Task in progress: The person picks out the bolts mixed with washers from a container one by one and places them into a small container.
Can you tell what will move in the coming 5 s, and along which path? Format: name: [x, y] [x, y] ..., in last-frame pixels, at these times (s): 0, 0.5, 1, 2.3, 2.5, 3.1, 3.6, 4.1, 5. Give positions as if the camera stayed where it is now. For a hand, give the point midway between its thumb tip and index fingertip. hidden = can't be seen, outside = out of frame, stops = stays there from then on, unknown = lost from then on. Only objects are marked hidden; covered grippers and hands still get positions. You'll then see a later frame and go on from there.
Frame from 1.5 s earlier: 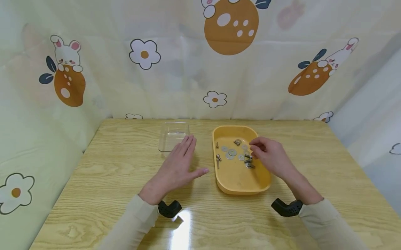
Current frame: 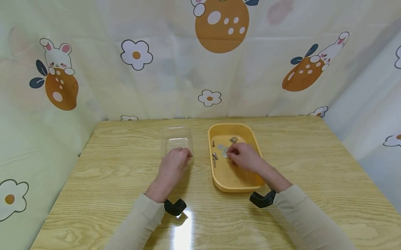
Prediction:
left hand: [197, 156] [202, 160] [221, 156] [232, 165] [231, 166] [235, 165] stops
right hand: [233, 154] [231, 154] [229, 153] [226, 152] [226, 152] [224, 153] [224, 154] [228, 156] [229, 155]

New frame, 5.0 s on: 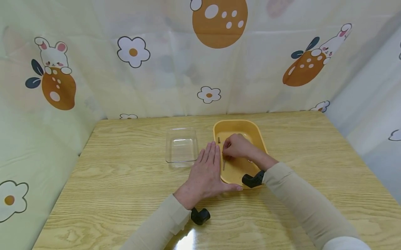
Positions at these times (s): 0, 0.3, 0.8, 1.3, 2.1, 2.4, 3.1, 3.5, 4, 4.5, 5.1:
short thick silver bolt: hidden [223, 153] [225, 150] [228, 147] [223, 143] [217, 141] [195, 141] [187, 145] [178, 149] hidden hidden
right hand: [229, 152] [228, 151] [229, 149] [232, 145] [228, 138] [222, 137] [200, 138] [190, 142] [183, 148] [180, 153] [181, 155]

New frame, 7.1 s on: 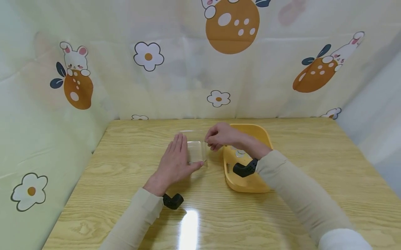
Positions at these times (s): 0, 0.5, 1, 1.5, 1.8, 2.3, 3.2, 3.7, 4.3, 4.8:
left hand: [200, 147] [215, 149] [224, 153] [233, 160] [238, 164] unknown
right hand: [213, 141] [224, 141] [235, 145] [239, 152] [238, 156] [236, 160] [231, 161] [231, 161] [235, 160] [237, 157]

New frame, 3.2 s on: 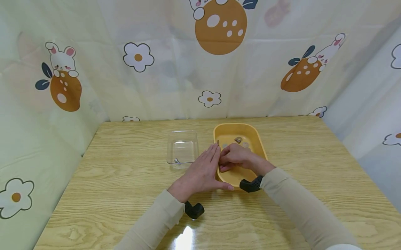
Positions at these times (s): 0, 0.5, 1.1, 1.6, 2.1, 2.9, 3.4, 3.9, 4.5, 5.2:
long thin silver bolt: hidden hidden [224, 166] [227, 164] [228, 158] [228, 153] [223, 151] [216, 149] [203, 149] [186, 151]
right hand: [223, 160] [223, 160] [227, 159] [228, 156] [231, 151] [231, 146] [227, 144] [220, 144] [207, 144] [191, 148]

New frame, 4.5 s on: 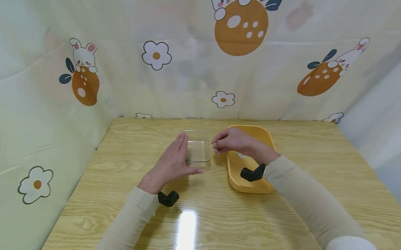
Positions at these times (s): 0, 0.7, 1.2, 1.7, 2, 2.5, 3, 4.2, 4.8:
long thin silver bolt: [216, 149] [199, 151] hidden hidden hidden hidden hidden hidden hidden
right hand: [220, 145] [203, 148] [199, 151] [201, 153] [202, 154] [202, 154] [203, 145] [234, 138] [251, 141]

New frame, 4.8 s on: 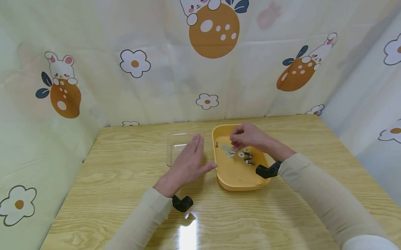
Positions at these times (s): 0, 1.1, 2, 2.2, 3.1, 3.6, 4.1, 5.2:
silver bolt: [248, 154] hidden hidden hidden hidden hidden [234, 158] [221, 146]
right hand: [236, 140] [253, 155] [252, 158] [251, 158] [250, 160] [245, 160] [239, 156] [225, 142]

